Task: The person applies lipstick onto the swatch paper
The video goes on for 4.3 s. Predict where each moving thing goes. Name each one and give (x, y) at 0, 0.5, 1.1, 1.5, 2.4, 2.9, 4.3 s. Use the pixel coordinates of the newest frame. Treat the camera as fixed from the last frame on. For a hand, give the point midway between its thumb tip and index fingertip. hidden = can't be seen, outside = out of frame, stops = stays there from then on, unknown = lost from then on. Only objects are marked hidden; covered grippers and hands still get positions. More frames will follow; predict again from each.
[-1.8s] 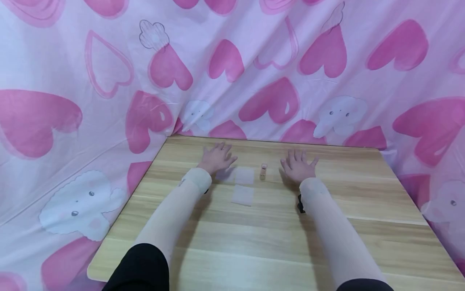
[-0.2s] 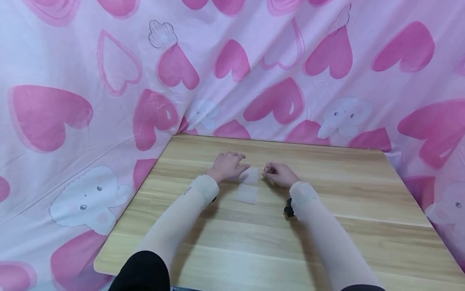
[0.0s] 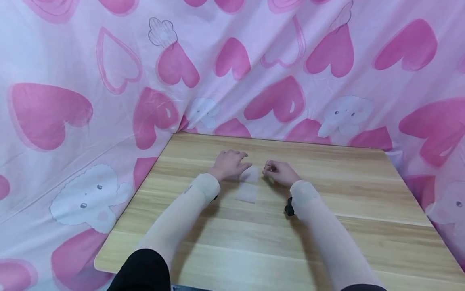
rose-gold lipstick tube: (267, 169) (267, 167) (267, 167) (266, 168) (269, 167) (268, 168) (279, 165)
clear pink lipstick cap: hidden hidden hidden (260, 165) (260, 163) (260, 163) (258, 155)
left hand: (250, 160) (261, 161) (266, 163) (265, 165) (262, 164) stops
right hand: (265, 173) (265, 170) (263, 170) (262, 171) (264, 171) (264, 171) (275, 170)

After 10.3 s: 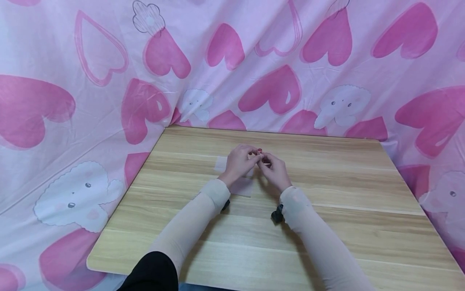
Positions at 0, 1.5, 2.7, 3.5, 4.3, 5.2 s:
rose-gold lipstick tube: (264, 158) (262, 158) (253, 159) (246, 162) (237, 160) (233, 160)
left hand: (262, 154) (261, 156) (225, 162) stops
right hand: (258, 158) (257, 160) (252, 163) (245, 164) (237, 161) (231, 161)

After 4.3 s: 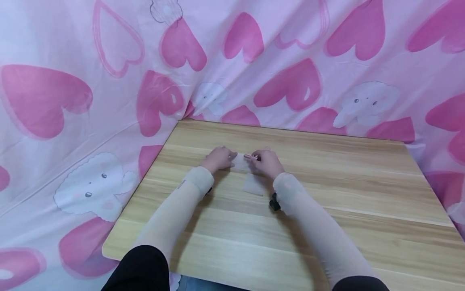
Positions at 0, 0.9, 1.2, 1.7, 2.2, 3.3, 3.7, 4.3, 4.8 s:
rose-gold lipstick tube: (251, 158) (247, 157) (246, 161) (246, 163) (250, 159) (270, 160) stops
left hand: (236, 159) (236, 159) (236, 159) (236, 159) (236, 159) (255, 162) (254, 164) unknown
right hand: (251, 159) (244, 158) (244, 161) (244, 165) (247, 160) (271, 161) stops

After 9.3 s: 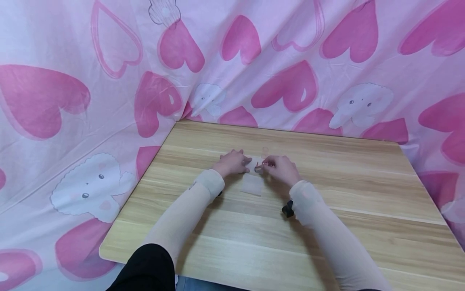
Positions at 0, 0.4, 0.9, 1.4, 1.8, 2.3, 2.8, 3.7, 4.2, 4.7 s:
rose-gold lipstick tube: (264, 166) (266, 164) (269, 164) (269, 168) (267, 169) (267, 171) (264, 174) (263, 177) stops
left hand: (252, 165) (252, 165) (251, 164) (249, 178) (247, 180) stops
right hand: (263, 167) (266, 164) (269, 164) (269, 168) (268, 170) (267, 171) (264, 174) (263, 177) (263, 178) (261, 181)

